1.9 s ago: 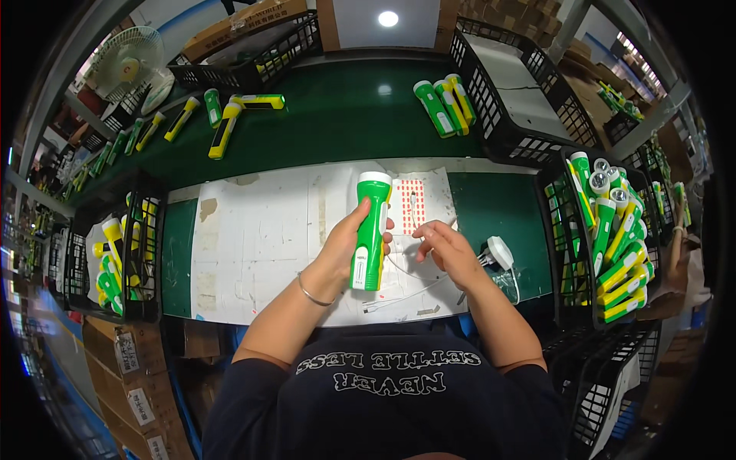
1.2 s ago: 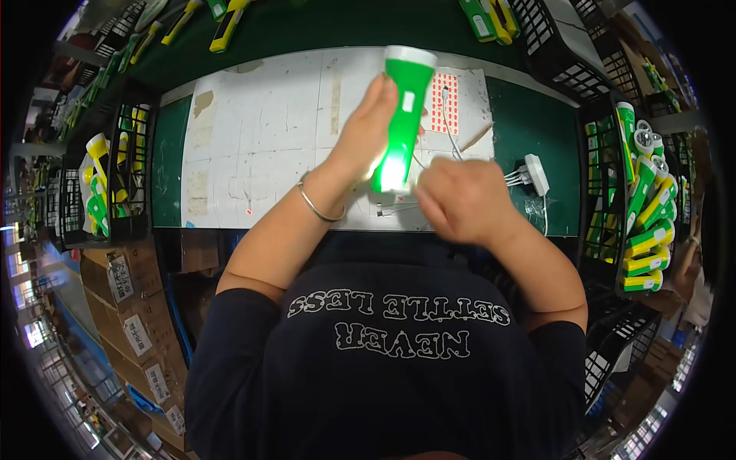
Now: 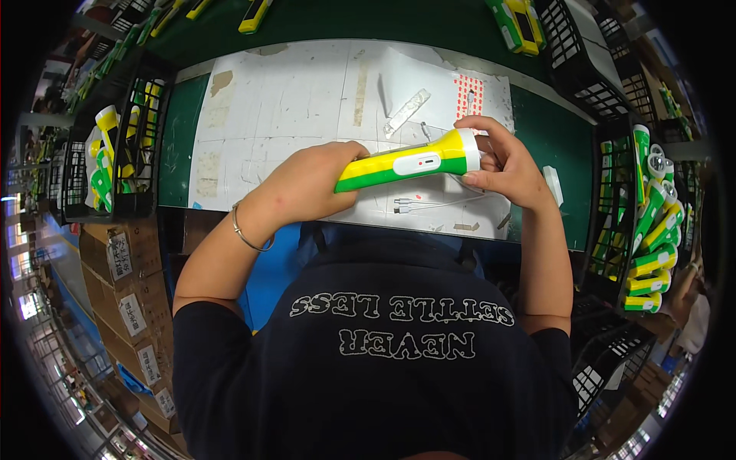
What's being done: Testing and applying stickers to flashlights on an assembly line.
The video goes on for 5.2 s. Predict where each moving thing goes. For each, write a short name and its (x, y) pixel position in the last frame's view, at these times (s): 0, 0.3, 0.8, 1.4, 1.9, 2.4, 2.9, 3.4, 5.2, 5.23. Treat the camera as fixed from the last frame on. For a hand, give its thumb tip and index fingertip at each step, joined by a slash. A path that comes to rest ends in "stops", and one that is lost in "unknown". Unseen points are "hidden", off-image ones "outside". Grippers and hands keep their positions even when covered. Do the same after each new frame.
green and yellow flashlight: (407, 162) (396, 158) (401, 148) (425, 135) (428, 139) (431, 146) (385, 122) (423, 146) (614, 125) (640, 143)
white charging cable: (461, 181) (461, 181) (462, 170) (477, 172) (476, 177) (478, 180) (480, 191) (457, 182) stops
left hand: (352, 190)/(361, 163) (383, 191)/(398, 143) (390, 184)/(403, 130) (407, 175)/(416, 107) (411, 177)/(419, 114) (414, 187)/(422, 122) (394, 140)/(381, 94) (402, 129)/(428, 113) (377, 139)/(402, 121) (382, 141)/(405, 125)
right hand: (464, 185)/(458, 125) (441, 161)/(439, 115) (442, 141)/(442, 143) (454, 147)/(454, 151) (452, 152)/(453, 157) (453, 150)/(456, 156) (459, 168)/(461, 170) (469, 161)/(469, 149) (597, 171)/(594, 176) (624, 183)/(617, 188)

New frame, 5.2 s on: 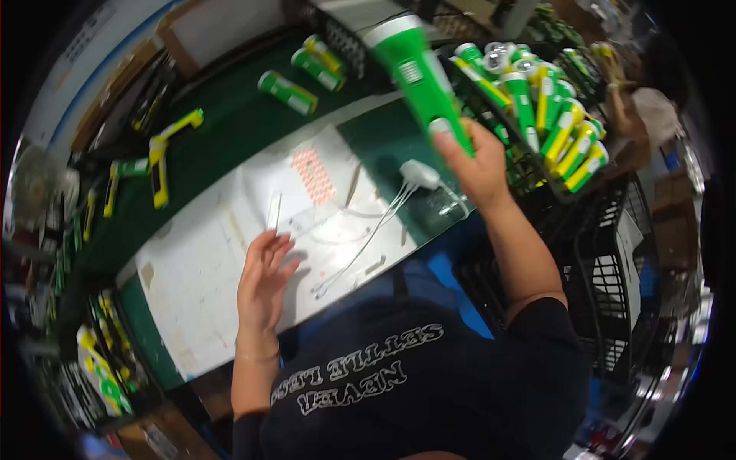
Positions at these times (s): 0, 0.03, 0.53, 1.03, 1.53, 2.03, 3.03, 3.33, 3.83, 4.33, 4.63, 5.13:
green and yellow flashlight: (423, 87) (461, 74) (577, 82) (578, 83) (569, 73) hidden hidden hidden hidden hidden hidden hidden
green and yellow flashlight: (287, 92) (287, 92) (287, 92) (287, 92) (287, 92) (287, 92) (285, 185) (284, 213) (304, 213) (324, 247) stops
left hand: (256, 260)/(271, 231) (261, 258)/(274, 232) (292, 235)/(302, 219) (291, 219)/(302, 207) unknown
right hand: (435, 140)/(443, 142) (470, 122)/(475, 129) (573, 88)/(586, 96) (543, 101)/(565, 78) (542, 73)/(572, 63) (532, 44)/(551, 51) (327, 235)/(329, 217) (350, 226)/(353, 226) (334, 244)/(328, 248) (334, 288)/(330, 292) (329, 290)/(331, 293) (326, 282)/(328, 286)

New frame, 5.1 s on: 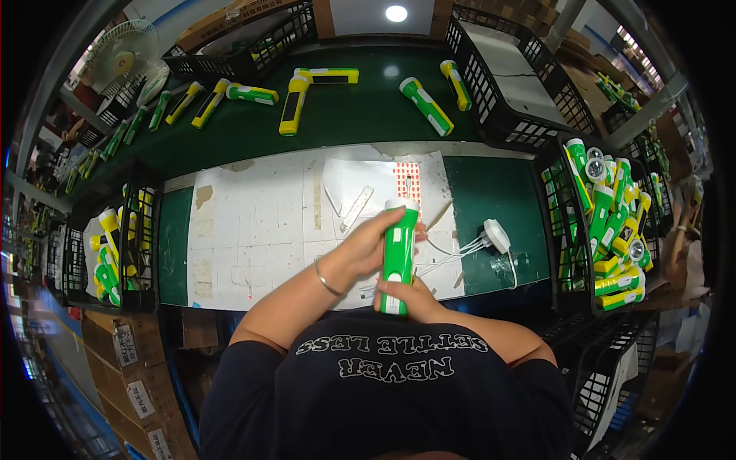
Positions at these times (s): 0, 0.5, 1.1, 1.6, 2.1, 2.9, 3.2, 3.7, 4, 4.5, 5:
green and yellow flashlight: (398, 256) (382, 223) (365, 214) (382, 220) (377, 225) (363, 222) (377, 219) (378, 217) (376, 218) (393, 241) (388, 234)
white charging cable: (434, 263) (416, 243) (410, 261) (410, 261) (410, 261) (412, 247) (415, 241) (414, 242) (416, 251) stops
left hand: (402, 213)/(412, 215) (381, 198)/(385, 198) (353, 191)/(367, 189) (390, 239)/(377, 200) (323, 257)/(325, 229) (369, 256)/(350, 217) (381, 255)/(363, 213) (373, 243)/(359, 203) (372, 251)/(362, 209) (384, 276)/(384, 230) (386, 242)/(384, 205)
right hand: (377, 285)/(374, 289) (414, 243)/(413, 243) (379, 285)/(401, 278) (415, 213)/(421, 206) (426, 225)/(419, 188) (393, 224)/(393, 227) (398, 226)/(399, 230) (395, 226)/(399, 235) (416, 217)/(417, 206) (411, 211)/(411, 213) (421, 180)/(413, 198)

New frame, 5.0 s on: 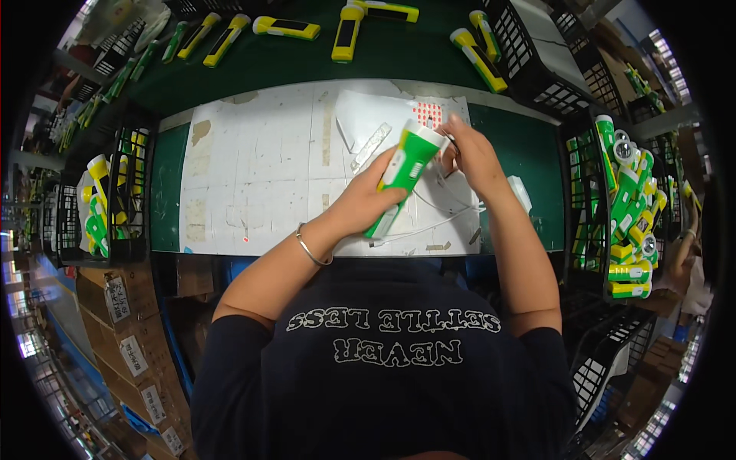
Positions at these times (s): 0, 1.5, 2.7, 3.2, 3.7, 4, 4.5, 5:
green and yellow flashlight: (404, 181) (423, 152) (439, 180) (642, 189) (627, 208) stops
green and yellow flashlight: (347, 32) (347, 32) (347, 32) (347, 32) (381, 34) (392, 28) (378, 158) (387, 185)
left hand: (402, 190)/(403, 149) (425, 182)/(426, 138) (447, 217)/(440, 166) (382, 120)/(381, 97) (389, 53)/(368, 40) (367, 29)/(394, 33) (375, 123)/(398, 138) (392, 151)/(403, 159)
right hand: (448, 126)/(435, 144) (460, 202)/(489, 207) (429, 206)/(451, 168) (625, 206)/(634, 223) (611, 188)/(622, 183) (549, 170)/(557, 155) (433, 208)/(439, 189) (417, 212)/(420, 208)

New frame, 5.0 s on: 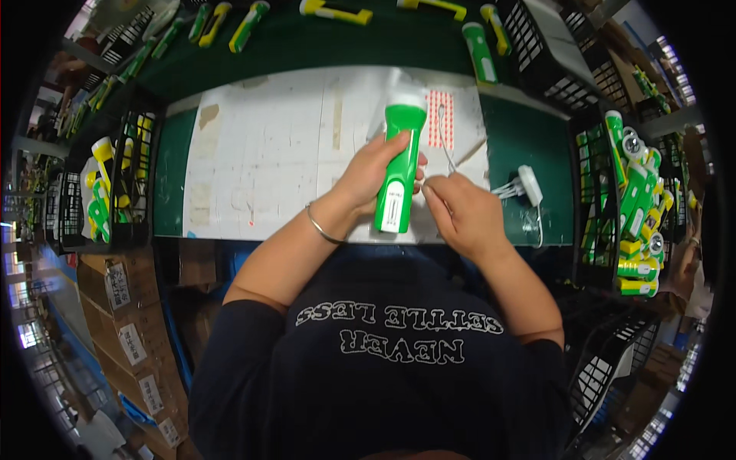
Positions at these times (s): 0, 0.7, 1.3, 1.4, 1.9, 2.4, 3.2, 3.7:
green and yellow flashlight: (399, 164) (394, 176) (395, 190) (399, 187) (380, 167) (383, 154) (402, 154) (404, 158)
white charging cable: (434, 187) (434, 187) (434, 187) (434, 187) (434, 187) (436, 172) (450, 182) (450, 186)
left hand: (403, 136)/(413, 145) (377, 135)/(408, 148) (397, 209)/(395, 175) (367, 211)/(373, 180) (381, 208)/(375, 163) (390, 189)/(369, 148) (406, 193)/(386, 148) (401, 191)/(386, 143)
right hand: (428, 197)/(431, 193) (389, 230)/(417, 228) (433, 201)/(430, 155) (440, 205)/(440, 152) (419, 165)/(426, 142) (409, 151)/(416, 142) (423, 164)/(423, 171) (422, 163)/(425, 173)

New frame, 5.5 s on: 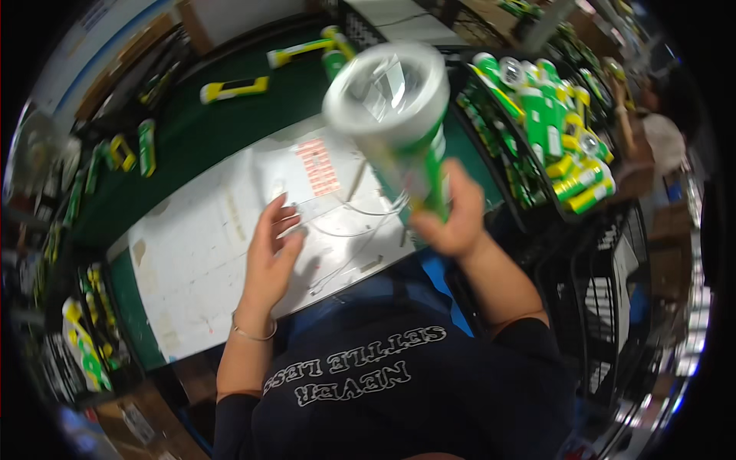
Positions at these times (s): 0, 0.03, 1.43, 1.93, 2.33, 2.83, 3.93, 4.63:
green and yellow flashlight: (408, 144) (441, 106) hidden hidden hidden hidden hidden hidden
green and yellow flashlight: hidden hidden (317, 192) (310, 240) (310, 246) (310, 240) (301, 241) (293, 239)
white charging cable: (340, 235) (340, 235) (340, 235) (340, 235) (340, 235) (327, 253) hidden (345, 239)
left hand: (315, 235)/(296, 195) (311, 237)/(294, 199) (292, 169)/(313, 163) (300, 211)/(322, 203) (296, 213)/(319, 208) (292, 209)/(314, 206) (300, 218)/(304, 207) (255, 279)/(254, 250)
right hand: (402, 200)/(418, 176) (438, 171)/(454, 155) (335, 246)/(341, 220) (336, 289)/(336, 273) (345, 274)/(344, 281) (334, 263)/(341, 260) (320, 242)/(351, 241) (348, 239)/(325, 189)

